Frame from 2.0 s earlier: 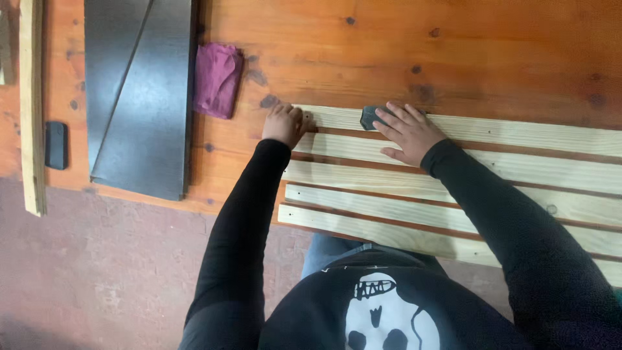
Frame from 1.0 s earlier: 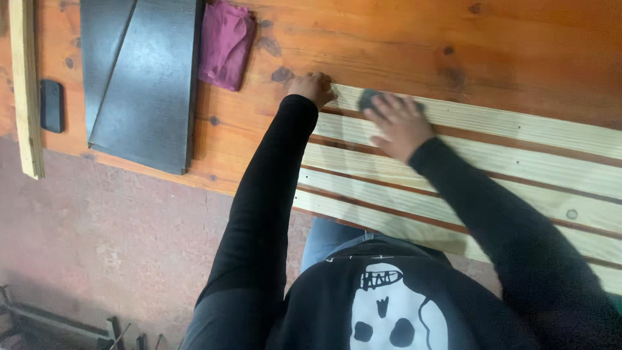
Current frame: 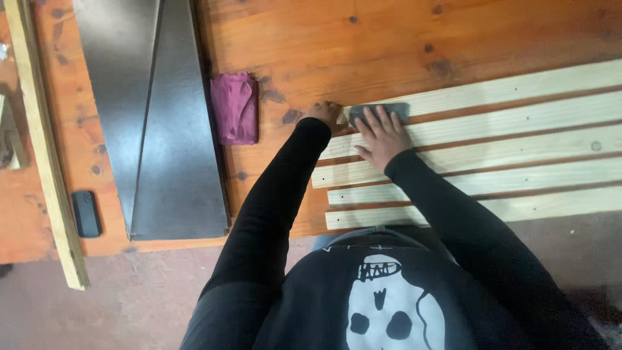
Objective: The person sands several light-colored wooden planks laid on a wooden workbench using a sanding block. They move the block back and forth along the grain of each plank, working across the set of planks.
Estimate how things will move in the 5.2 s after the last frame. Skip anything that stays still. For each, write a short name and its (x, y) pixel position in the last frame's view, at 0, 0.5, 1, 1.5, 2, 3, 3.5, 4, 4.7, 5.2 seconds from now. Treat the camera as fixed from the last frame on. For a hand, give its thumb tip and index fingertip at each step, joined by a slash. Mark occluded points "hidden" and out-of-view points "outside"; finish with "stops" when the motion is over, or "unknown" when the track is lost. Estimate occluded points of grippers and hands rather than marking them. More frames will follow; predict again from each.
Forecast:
dark grey sanding block: (379, 115) (440, 100) (446, 102) (392, 107) (367, 110) (447, 99) (458, 94) (453, 98) (486, 91) (411, 109)
left hand: (348, 127)/(341, 107) (346, 128)/(333, 120) (343, 128)/(329, 122) (342, 126)/(335, 120) (336, 124)/(330, 121) (339, 126)/(331, 111) (369, 120)/(353, 109) (364, 119)/(353, 103) (367, 124)/(354, 105) (366, 120)/(359, 108)
right hand: (355, 150)/(356, 121) (413, 129)/(416, 105) (421, 122)/(422, 103) (378, 129)/(373, 113) (346, 136)/(348, 111) (427, 130)/(426, 101) (448, 133)/(434, 104) (445, 137)/(430, 110) (464, 112)/(460, 97) (383, 133)/(383, 106)

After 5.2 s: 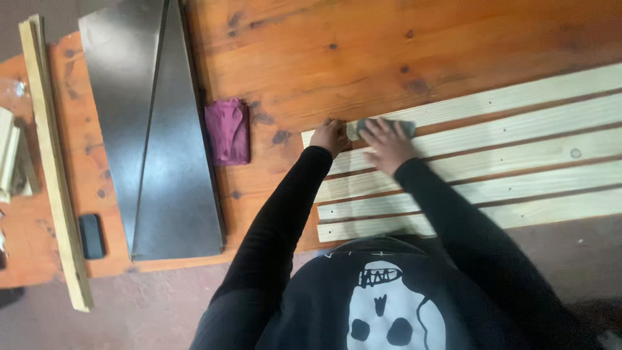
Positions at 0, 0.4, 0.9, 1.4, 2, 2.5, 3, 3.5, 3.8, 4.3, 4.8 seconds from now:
dark grey sanding block: (385, 130) (432, 111) (450, 108) (429, 116) (409, 117) (468, 109) (451, 118) (429, 115) (425, 118) (402, 124) (447, 107)
left hand: (349, 141)/(341, 131) (344, 146)/(341, 126) (345, 146)/(335, 134) (350, 139)/(334, 126) (347, 140)/(334, 128) (347, 143)/(331, 133) (346, 145)/(336, 139) (373, 155)/(363, 125) stops
right hand: (361, 154)/(359, 128) (398, 129)/(403, 108) (421, 130)/(421, 107) (412, 146)/(401, 125) (395, 149)/(383, 129) (450, 142)/(439, 121) (440, 153)/(424, 132) (401, 141)/(402, 116) (407, 136)/(398, 118) (373, 154)/(378, 123) (409, 126)/(423, 100)

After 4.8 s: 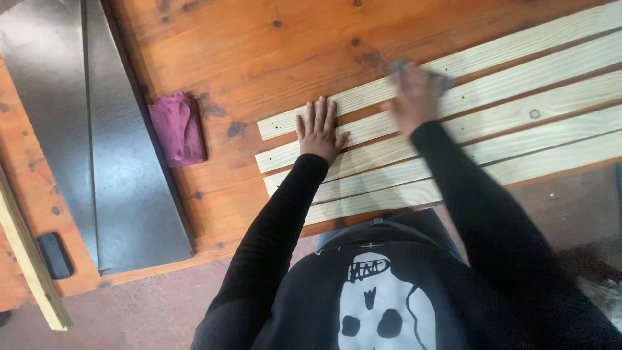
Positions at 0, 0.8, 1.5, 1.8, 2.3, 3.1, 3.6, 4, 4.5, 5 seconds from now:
dark grey sanding block: (421, 77) (367, 99) (417, 77) (419, 78) (509, 42) (535, 36) (508, 49) (456, 67) (533, 43) (501, 54)
left hand: (349, 134)/(333, 102) (348, 134)/(332, 101) (349, 134)/(333, 102) (348, 133)/(334, 102) (343, 136)/(331, 102) (417, 117)/(401, 81) (415, 120)/(400, 84) (417, 118)/(400, 87) (406, 116)/(399, 86) (406, 119)/(400, 87)
right hand: (383, 101)/(395, 71) (352, 134)/(343, 108) (397, 107)/(390, 80) (395, 114)/(393, 82) (487, 77)/(480, 49) (504, 79)/(498, 45) (488, 87)/(475, 61) (434, 118)/(427, 78) (498, 83)/(500, 49) (483, 84)/(471, 60)

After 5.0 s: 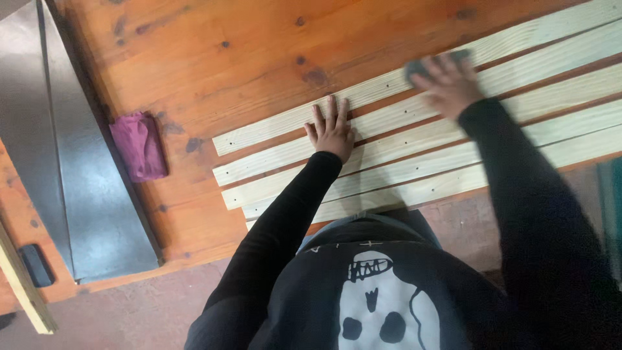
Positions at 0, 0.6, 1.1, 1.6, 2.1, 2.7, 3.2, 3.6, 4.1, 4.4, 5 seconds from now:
dark grey sanding block: (438, 67) (435, 65) (489, 43) (496, 31) (419, 72) (531, 32) (463, 65) (437, 73) (536, 39) (442, 77) (556, 25)
left hand: (353, 131)/(346, 100) (361, 129)/(346, 97) (382, 118)/(367, 86) (400, 111)/(374, 82) (398, 118)/(377, 85) (394, 130)/(380, 90) (389, 131)/(376, 92) (389, 128)/(375, 92) (383, 126)/(376, 90) (406, 118)/(399, 81) (433, 109)/(433, 71)
right hand: (424, 97)/(411, 74) (420, 99)/(405, 76) (473, 83)/(456, 61) (482, 68)/(465, 46) (405, 111)/(391, 85) (498, 63)/(501, 37) (443, 92)/(434, 71) (408, 102)/(407, 76) (500, 69)/(501, 40) (420, 116)/(413, 89) (526, 66)/(520, 35)

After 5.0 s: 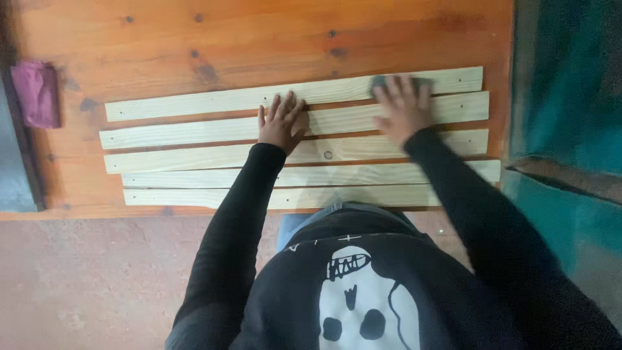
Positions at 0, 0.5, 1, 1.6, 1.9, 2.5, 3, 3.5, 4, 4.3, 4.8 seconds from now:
dark grey sanding block: (401, 87) (452, 78) (365, 92) (452, 79) (454, 79) (414, 122) (404, 127) (327, 127) (199, 139) (149, 132) (145, 130)
left hand: (303, 133)/(304, 99) (300, 134)/(304, 102) (305, 126)/(302, 100) (298, 130)/(302, 100) (298, 132)/(296, 112) (300, 130)/(300, 112) (303, 126)/(303, 110) (251, 171)/(245, 154) (153, 184)/(152, 176) (145, 187)/(146, 179) (108, 169)/(106, 160)
right hand: (375, 116)/(376, 88) (419, 105)/(426, 73) (346, 128)/(340, 99) (435, 93)/(430, 70) (443, 88)/(438, 76) (405, 134)/(401, 126) (404, 131)/(399, 123) (331, 129)/(328, 125) (203, 141)/(200, 137) (160, 140)/(148, 127) (160, 162)/(141, 140)

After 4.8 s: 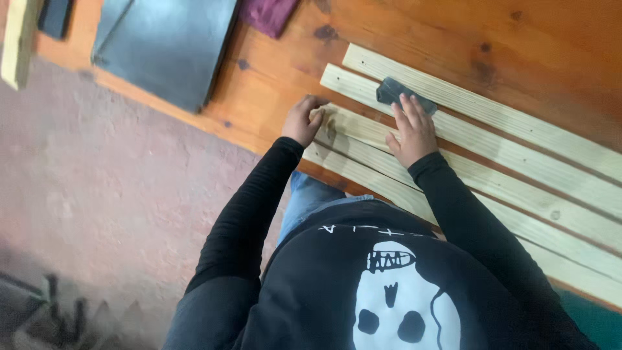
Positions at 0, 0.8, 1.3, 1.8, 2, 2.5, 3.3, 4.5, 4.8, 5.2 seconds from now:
dark grey sanding block: (405, 97) (361, 83) (397, 95) (400, 94) (374, 82) (393, 95) (362, 86) (371, 87) (374, 88) (412, 109)
left hand: (323, 111)/(327, 102) (326, 87)/(334, 58) (326, 83)/(334, 56) (329, 81)/(334, 54) (326, 80)/(335, 54) (325, 84)/(334, 57) stops
right hand: (389, 134)/(393, 105) (318, 105)/(340, 77) (353, 99)/(384, 81) (366, 99)/(386, 82) (335, 88)/(355, 68) (350, 99)/(377, 77) (322, 103)/(338, 77) (336, 107)/(345, 81) (332, 97)/(351, 72) (378, 114)/(393, 94)

